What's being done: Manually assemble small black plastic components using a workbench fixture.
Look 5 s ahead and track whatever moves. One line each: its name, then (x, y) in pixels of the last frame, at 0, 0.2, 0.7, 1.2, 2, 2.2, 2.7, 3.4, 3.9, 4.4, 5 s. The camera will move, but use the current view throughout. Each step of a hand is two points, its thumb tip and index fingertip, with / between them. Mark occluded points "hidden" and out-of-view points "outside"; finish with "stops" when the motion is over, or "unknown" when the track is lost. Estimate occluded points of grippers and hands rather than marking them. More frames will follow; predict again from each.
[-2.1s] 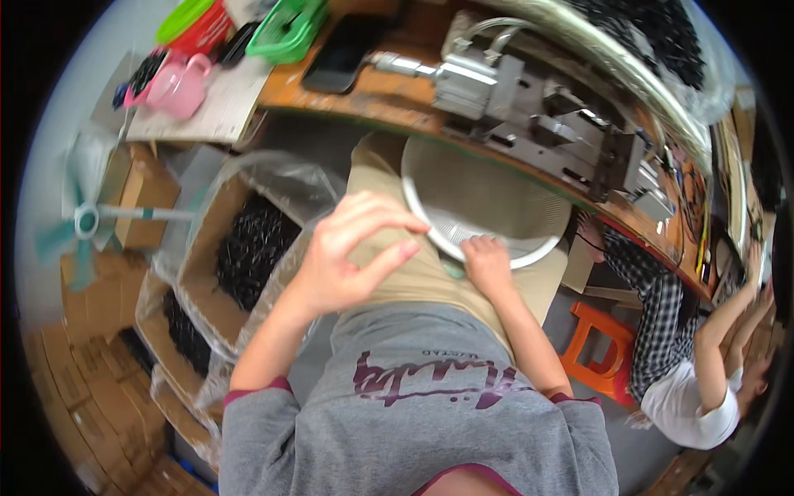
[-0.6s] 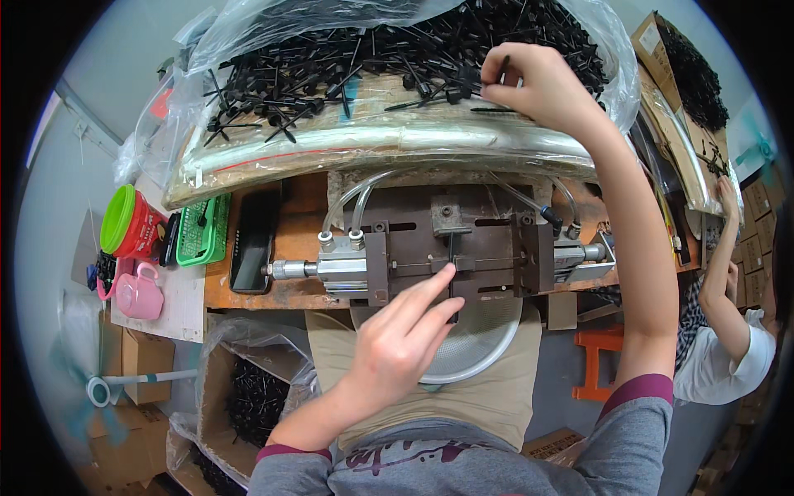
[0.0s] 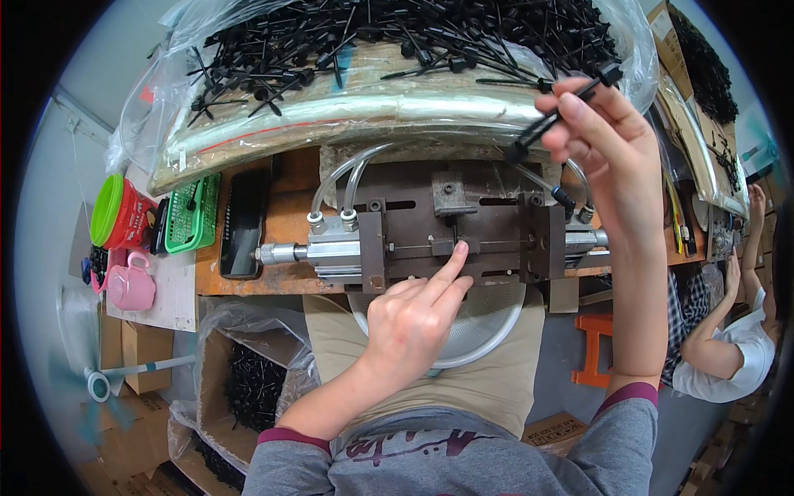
black plastic wand with cap: (455, 231) (458, 232) hidden hidden (433, 317) (433, 317) (433, 317) hidden hidden hidden hidden
black plastic wand with cap: (536, 131) (523, 201) (453, 262) (459, 233) hidden hidden hidden hidden hidden hidden hidden
black plastic wand with cap: (581, 93) (572, 155) (581, 221) (571, 243) (458, 257) (460, 260) hidden hidden hidden hidden hidden
black plastic wand with cap: hidden hidden hidden hidden hidden hidden (460, 212) (457, 259) hidden hidden hidden
black plastic wand with cap: hidden hidden hidden hidden hidden hidden hidden (499, 95) (453, 252) (456, 241) hidden
black plastic wand with cap: hidden hidden hidden hidden hidden hidden hidden (538, 127) (533, 234) (531, 280) (458, 234)
black plastic wand with cap: hidden hidden hidden hidden hidden hidden hidden (569, 105) (567, 202) (557, 245) (556, 229)
left hand: (453, 305)/(460, 285) (456, 309)/(466, 281) (460, 324)/(460, 292) (454, 306)/(459, 283) (447, 81)/(417, 65) (437, 70)/(411, 65) (447, 291)/(462, 253) (470, 312)/(469, 253) (451, 317)/(457, 292) (477, 319)/(484, 279) (461, 307)/(460, 286)
right hand: (572, 90)/(551, 84) (576, 149)/(553, 144) (562, 219)/(552, 191) (586, 271)/(571, 217) (467, 305)/(469, 293) (466, 306)/(470, 289) (457, 69)/(449, 64) (579, 121)/(552, 112) (566, 221)/(552, 214) (561, 264)/(544, 253) (567, 265)/(563, 233)

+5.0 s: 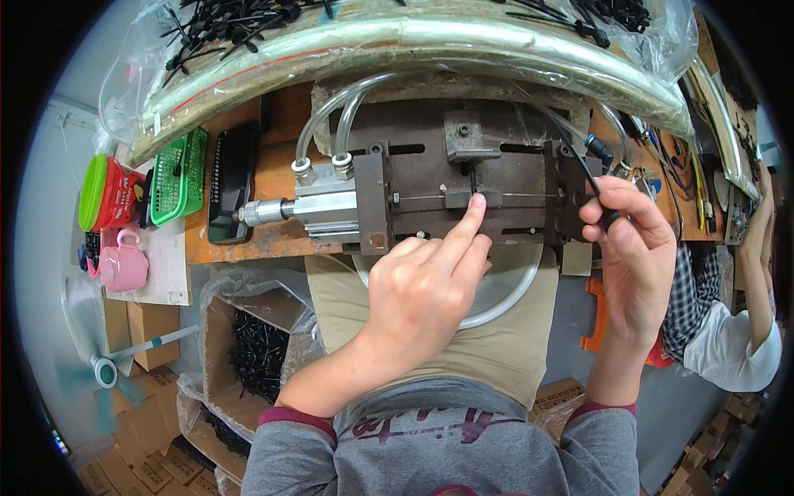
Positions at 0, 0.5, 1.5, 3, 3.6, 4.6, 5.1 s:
black plastic wand with cap: (473, 184) (473, 220) hidden hidden hidden hidden hidden
black plastic wand with cap: (591, 184) (507, 217) hidden hidden hidden hidden hidden
bunch of black plastic wands: hidden hidden hidden (538, 171) (572, 254) (581, 286) (574, 269)
left hand: (476, 269)/(476, 244) outside (474, 298)/(490, 245) (467, 240)/(466, 158) (470, 268)/(477, 239) (469, 273)/(476, 244) (485, 298)/(488, 268)
right hand: (603, 228)/(599, 189) (511, 268)/(515, 246) outside (549, 154)/(535, 114) (570, 215)/(566, 178) (559, 244)/(569, 214) (560, 232)/(566, 187)

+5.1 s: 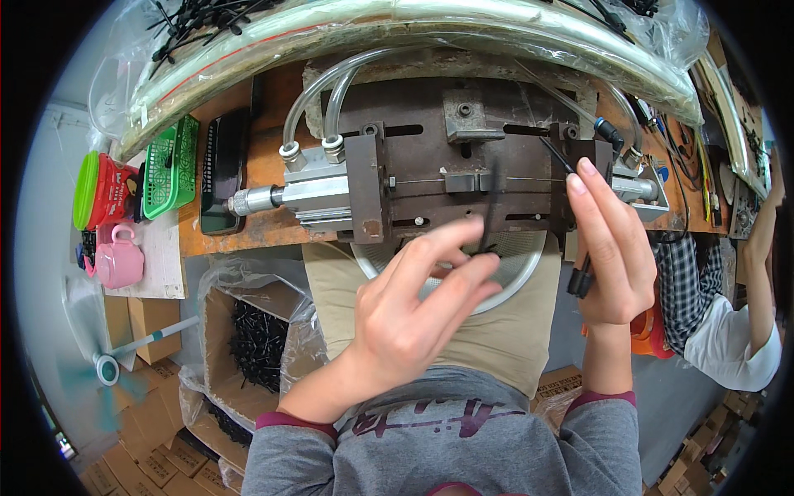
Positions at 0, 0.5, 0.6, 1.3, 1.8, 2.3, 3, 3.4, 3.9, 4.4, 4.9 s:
bunch of black plastic wands: (583, 260) (578, 265) (538, 265) (648, 183) (546, 197) (483, 203) (481, 285) hidden hidden hidden hidden
black plastic wand with cap: (489, 217) (478, 179) (477, 189) hidden hidden hidden hidden hidden hidden hidden hidden
black plastic wand with cap: hidden hidden hidden hidden hidden (423, 261) (428, 295) (462, 315) (464, 334) hidden hidden
left hand: (487, 289)/(491, 257) (485, 268)/(482, 236) (504, 295)/(507, 244) (469, 252)/(472, 230) (476, 271)/(476, 246) (419, 267)/(418, 257) (423, 296)/(423, 290) (438, 328)/(444, 320) (447, 344)/(460, 332) (404, 308)/(399, 288) (361, 294)/(371, 270)
right hand: (568, 219)/(576, 172) (576, 203)/(568, 168) (541, 211)/(528, 166) (677, 227)/(666, 135) (533, 248)/(546, 216) (492, 246)/(492, 232) (482, 322)/(485, 293) (486, 302)/(479, 288) (489, 304)/(481, 291) (487, 260)/(483, 250) (489, 292)/(488, 273)

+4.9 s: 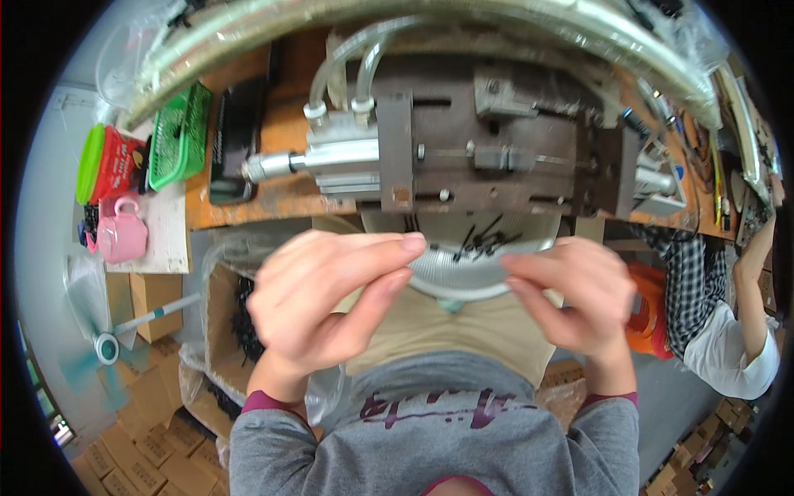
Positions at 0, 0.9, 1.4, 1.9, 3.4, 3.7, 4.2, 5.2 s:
black plastic wand with cap: hidden outside (509, 141) (501, 145) hidden hidden hidden hidden
black plastic wand with cap: hidden hidden outside (619, 42) hidden hidden hidden hidden
black plastic wand with cap: hidden hidden hidden hidden (517, 177) (524, 176) (501, 150) hidden
left hand: (387, 265)/(400, 240) outside (503, 242)/(513, 204) (493, 234)/(499, 207) (496, 291)/(520, 260) (502, 275)/(515, 244) (500, 241)/(506, 217) outside
right hand: (514, 271)/(515, 252) outside outside (621, 118)/(630, 65) outside outside outside (520, 248)/(525, 228)

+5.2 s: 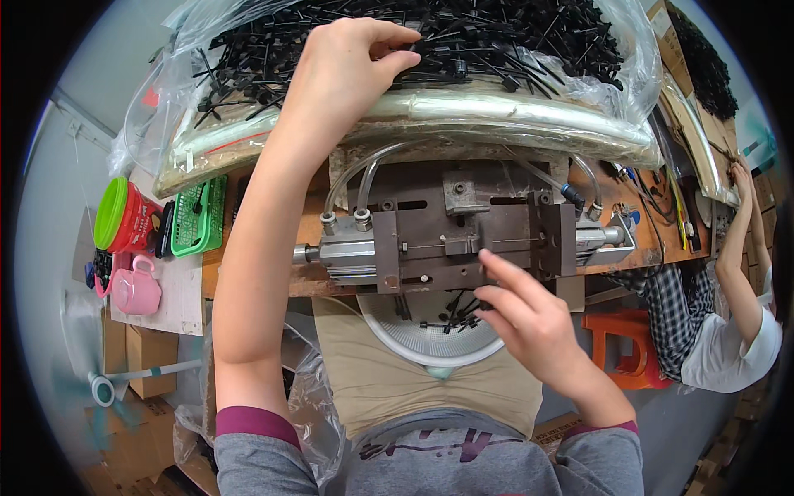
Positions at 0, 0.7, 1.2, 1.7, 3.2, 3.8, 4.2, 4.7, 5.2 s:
black plastic wand with cap: (481, 260) (462, 254) hidden hidden hidden hidden hidden hidden hidden
black plastic wand with cap: hidden (446, 135) (485, 225) (461, 268) hidden hidden hidden hidden hidden
black plastic wand with cap: hidden hidden (510, 227) (577, 198) (471, 253) hidden hidden hidden hidden
black plastic wand with cap: hidden hidden hidden hidden (436, 130) (466, 229) (466, 224) hidden hidden
bunch of black plastic wands: hidden hidden hidden hidden hidden (476, 25) (510, 27) (535, 171) (588, 205)
left hand: (411, 59)/(408, 33) (426, 204)/(438, 149) (468, 289)/(447, 195) (457, 323)/(461, 293) (440, 186)/(446, 136) (467, 304)/(469, 284) (464, 305)/(466, 285) (478, 267)/(458, 196) (478, 350)/(481, 308)
right hand: (485, 312)/(486, 295) (496, 166)/(501, 117) (536, 208)/(527, 169) (561, 208)/(576, 175) (509, 148)/(512, 111) (479, 39)/(463, 18) outside (550, 145)/(525, 152) (584, 198)/(566, 185)

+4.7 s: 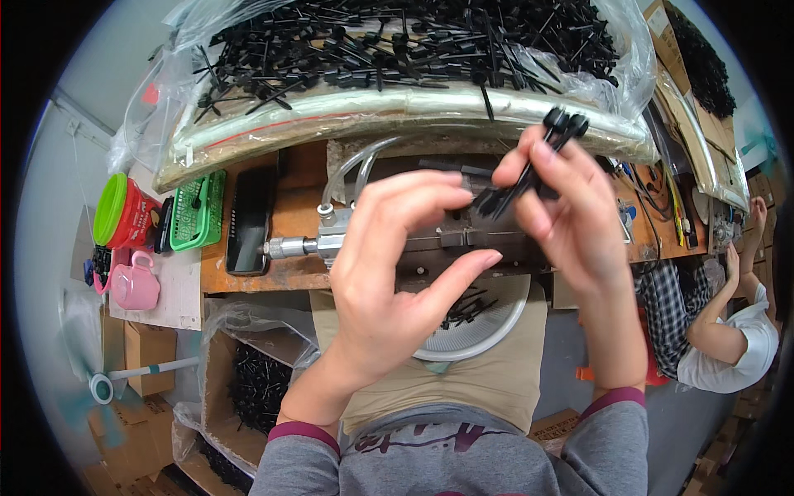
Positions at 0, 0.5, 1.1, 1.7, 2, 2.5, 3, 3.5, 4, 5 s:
bunch of black plastic wands: (533, 164) (587, 199) (535, 304) (557, 297) (519, 288) (570, 238) (501, 265) (466, 244) hidden hidden
black plastic wand with cap: hidden (472, 272) (466, 232) hidden hidden hidden hidden hidden hidden hidden
black plastic wand with cap: hidden hidden hidden hidden hidden (466, 233) (469, 258) hidden hidden hidden
left hand: (478, 259)/(459, 187) (477, 343)/(481, 300) (475, 305)/(477, 276) (464, 303)/(469, 279) (488, 326)/(494, 289) (465, 304)/(469, 280) (489, 147)/(489, 130) (449, 43)/(458, 29) (453, 295)/(466, 261) (438, 188)/(426, 116)
right hand: (548, 139)/(524, 146) (582, 192)/(564, 180) (534, 278)/(534, 252) (532, 273)/(537, 248) (535, 278)/(536, 253) (547, 263)/(562, 217) (501, 304)/(504, 284) (474, 300)/(474, 280) (476, 57)/(461, 27) (564, 52)/(535, 43)

